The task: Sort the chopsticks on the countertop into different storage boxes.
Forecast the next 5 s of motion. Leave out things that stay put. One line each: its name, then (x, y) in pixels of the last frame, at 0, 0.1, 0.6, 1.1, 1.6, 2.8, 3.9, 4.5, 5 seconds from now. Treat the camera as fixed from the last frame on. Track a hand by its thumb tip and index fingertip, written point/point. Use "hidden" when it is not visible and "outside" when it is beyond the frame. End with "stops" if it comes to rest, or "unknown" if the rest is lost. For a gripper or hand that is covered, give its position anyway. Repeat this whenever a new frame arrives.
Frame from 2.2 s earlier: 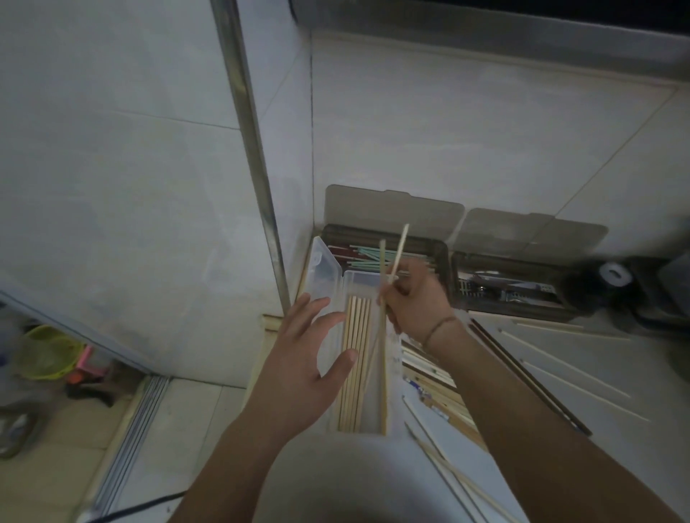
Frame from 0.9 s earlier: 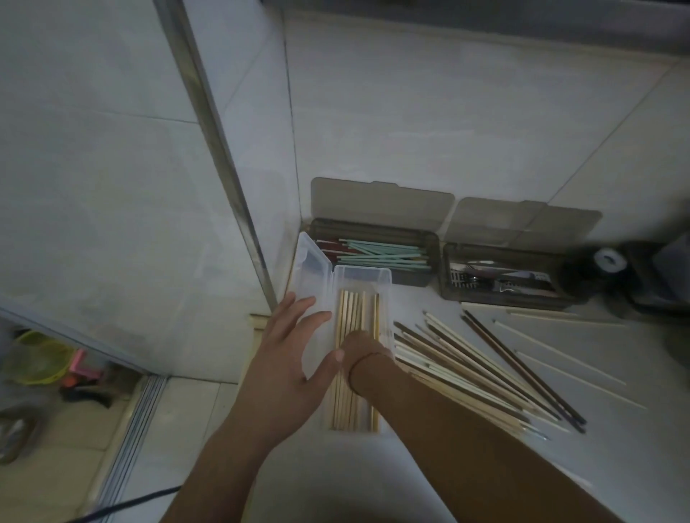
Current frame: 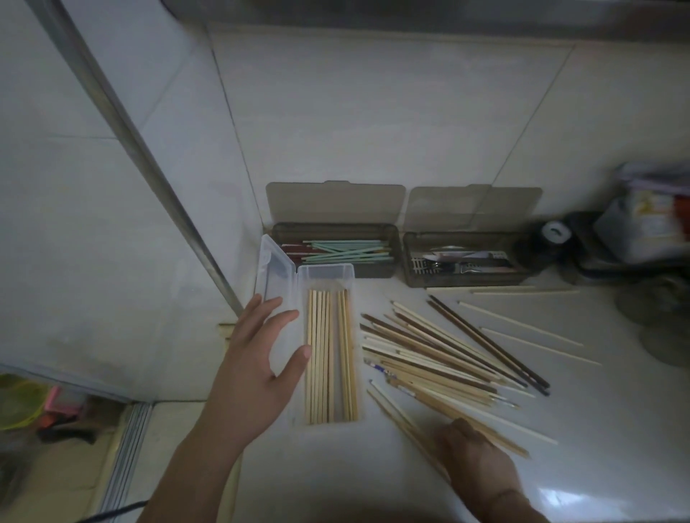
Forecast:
tan wooden chopstick: (415, 439) (420, 440) (336, 325) (308, 356) (307, 356) hidden hidden hidden hidden
tan wooden chopstick: hidden hidden hidden hidden (441, 405) (342, 316) (325, 356) (325, 356) hidden
pale bamboo chopstick: hidden hidden hidden hidden (432, 444) hidden (433, 441) (422, 370) (311, 346)
left hand: (307, 346)/(298, 310) (307, 346)/(297, 309) (301, 342)/(291, 310) (300, 341)/(290, 310) (298, 344)/(289, 311) (296, 345)/(289, 311) (298, 343)/(289, 310) (295, 343)/(285, 310) (291, 343)/(284, 310)
right hand: (432, 445)/(431, 436) (437, 433)/(436, 427) (340, 310)/(325, 291) (312, 369)/(304, 340) (457, 402)/(455, 406) (337, 338)/(326, 331) (425, 414)/(429, 413) (425, 370)/(417, 353) (317, 351)/(303, 327)

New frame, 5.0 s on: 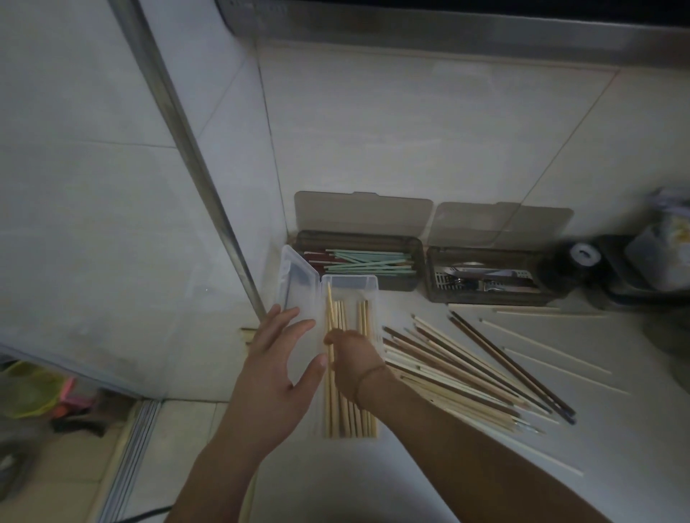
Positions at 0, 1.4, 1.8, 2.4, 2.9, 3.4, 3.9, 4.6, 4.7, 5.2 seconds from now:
dark brown chopstick: (452, 388) (448, 387) (449, 401) (445, 403) (445, 403) (445, 403) (445, 403) (445, 403) (445, 403) hidden
pale bamboo chopstick: hidden hidden hidden (460, 390) (444, 299) (343, 359) hidden hidden hidden hidden
pale bamboo chopstick: hidden hidden hidden hidden hidden (447, 376) (451, 377) (455, 377) (466, 366) (351, 351)
right hand: (338, 362)/(325, 336) (465, 393)/(458, 381) (462, 406)/(455, 398) (464, 392)/(456, 385) (453, 280)/(459, 258) (339, 362)/(336, 344) (425, 351)/(417, 348) (462, 392)/(455, 374) (464, 382)/(450, 358) (344, 365)/(339, 348)

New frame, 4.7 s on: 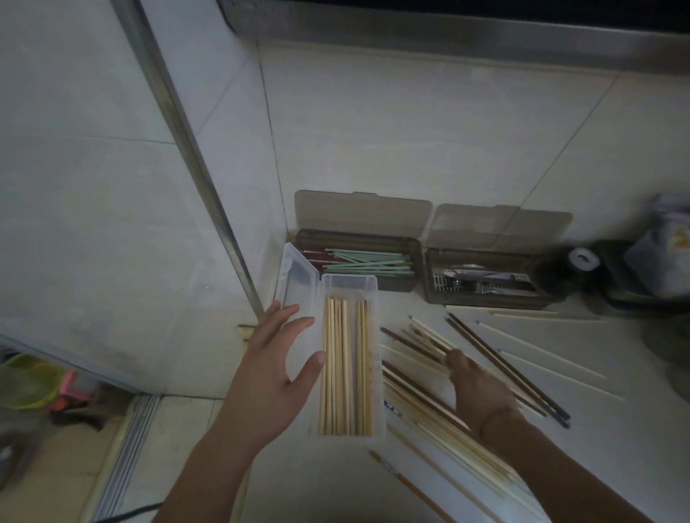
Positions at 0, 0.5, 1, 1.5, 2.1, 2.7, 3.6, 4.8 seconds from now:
pale bamboo chopstick: (460, 367) (345, 349) hidden hidden hidden hidden hidden hidden
pale bamboo chopstick: hidden (449, 375) (449, 375) (449, 368) (351, 352) hidden hidden hidden
tan wooden chopstick: hidden hidden hidden hidden (471, 367) (470, 366) (413, 305) (354, 369)
right hand: (459, 384)/(446, 359) (339, 364)/(335, 346) (371, 361)/(362, 357) (450, 371)/(449, 370) (345, 381)/(341, 362) (435, 347)/(426, 335) (407, 312)/(394, 306) (441, 418)/(437, 410)

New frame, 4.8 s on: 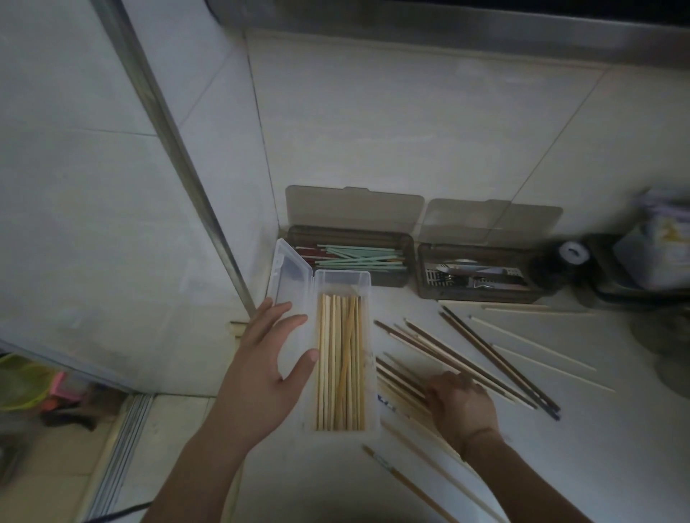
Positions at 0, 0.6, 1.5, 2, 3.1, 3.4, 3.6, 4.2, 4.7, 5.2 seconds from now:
tan wooden chopstick: (442, 397) (443, 397) (344, 353) hidden hidden hidden hidden hidden hidden hidden
pale bamboo chopstick: (466, 366) (466, 366) (466, 366) (466, 366) (468, 367) (469, 340) (408, 328) (336, 368) (336, 378) (336, 378)
pale bamboo chopstick: hidden hidden hidden hidden hidden (457, 356) (457, 356) (457, 356) (463, 359) (469, 340)
left hand: (313, 349)/(307, 315) (314, 350)/(306, 315) (311, 349)/(303, 315) (309, 348)/(301, 314) (315, 349)/(308, 313) (315, 349)/(306, 314) (315, 348)/(308, 314) (312, 351)/(303, 316) (301, 350)/(299, 315) (266, 372)/(310, 323)
right hand: (433, 412)/(429, 404) (441, 409)/(443, 399) (343, 386)/(335, 364) (389, 360)/(380, 359) (471, 388)/(463, 375) (470, 319)/(471, 308) (405, 316)/(399, 303) (334, 398)/(335, 383) (471, 366)/(465, 358) (474, 366)/(461, 342)

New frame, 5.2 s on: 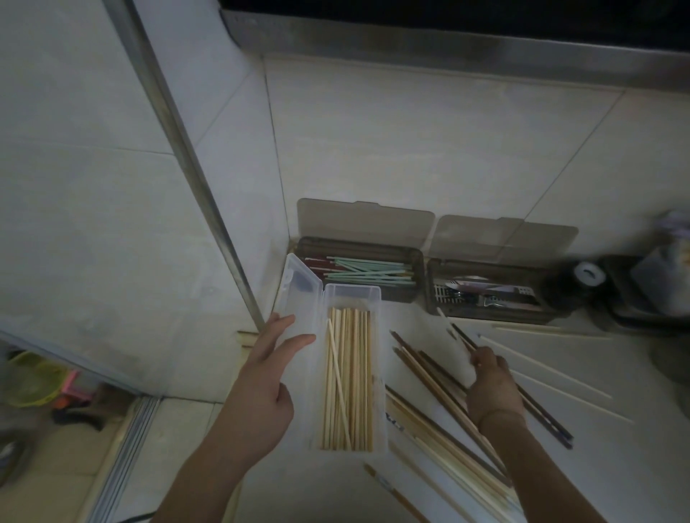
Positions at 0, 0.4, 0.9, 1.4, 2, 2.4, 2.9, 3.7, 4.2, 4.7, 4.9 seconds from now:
pale bamboo chopstick: (478, 361) (361, 343) (357, 400) hidden hidden hidden hidden hidden hidden hidden hidden
pale bamboo chopstick: (570, 395) (570, 395) (570, 395) (571, 394) (580, 383) (457, 356) (361, 393) hidden hidden hidden hidden
pale bamboo chopstick: (546, 367) (546, 367) (546, 367) (546, 367) (546, 367) (546, 367) (546, 367) (540, 379) (497, 324) (359, 389) (359, 391)
left hand: (270, 385)/(316, 338) (270, 395)/(319, 349) (275, 410)/(321, 361) (284, 410)/(334, 364) (299, 408)/(335, 361) (300, 405)/(336, 360) (301, 404)/(334, 361) (281, 413)/(335, 367) (281, 412)/(338, 367) (281, 418)/(336, 370) (276, 421)/(334, 371)
right hand: (482, 387)/(469, 362) (371, 375)/(343, 357) (342, 438)/(339, 415) (571, 417)/(569, 401) (586, 405)/(574, 396) (445, 345)/(430, 337) (351, 428)/(351, 404) (547, 384)/(547, 383) (483, 338)/(483, 325) (343, 420)/(348, 394) (348, 428)/(346, 410)

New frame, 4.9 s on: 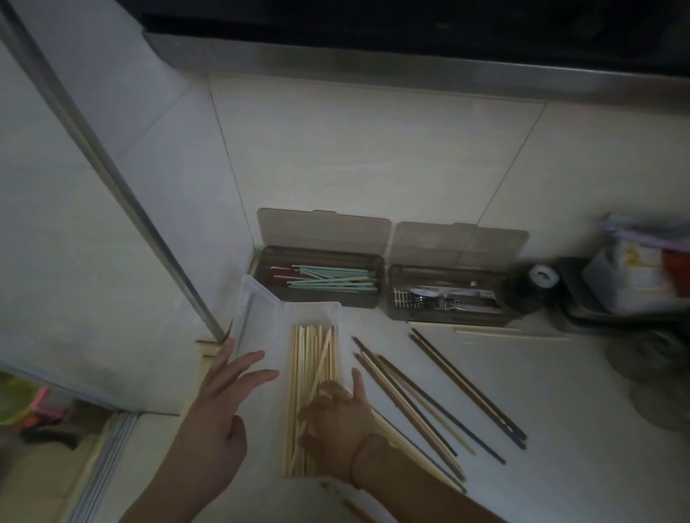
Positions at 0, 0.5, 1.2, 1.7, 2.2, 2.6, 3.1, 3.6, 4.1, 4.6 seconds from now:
pale bamboo chopstick: (512, 334) (510, 334) (479, 338) (305, 376) hidden hidden hidden hidden hidden hidden
pale bamboo chopstick: (466, 327) (466, 327) (466, 327) (466, 327) (466, 327) (462, 340) (426, 328) (307, 402) hidden hidden
brown chopstick with blue-white band: (356, 510) (356, 510) (356, 510) (356, 510) (356, 510) (356, 510) (356, 510) (356, 510) outside outside
left hand: (219, 429)/(276, 377) (219, 426)/(273, 375) (217, 427)/(272, 375) (221, 422)/(276, 377) (230, 408)/(249, 360) (265, 416)/(259, 369) (268, 423)/(263, 385) (264, 415)/(263, 384) (246, 418)/(241, 374) (238, 412)/(238, 378)
right hand: (298, 435)/(300, 416) (508, 355)/(524, 336) (507, 377)/(492, 349) (312, 405)/(299, 386) (415, 358)/(410, 346) (470, 350)/(471, 336) (412, 348)/(413, 332) (302, 421)/(303, 402) (382, 513)/(391, 511) outside

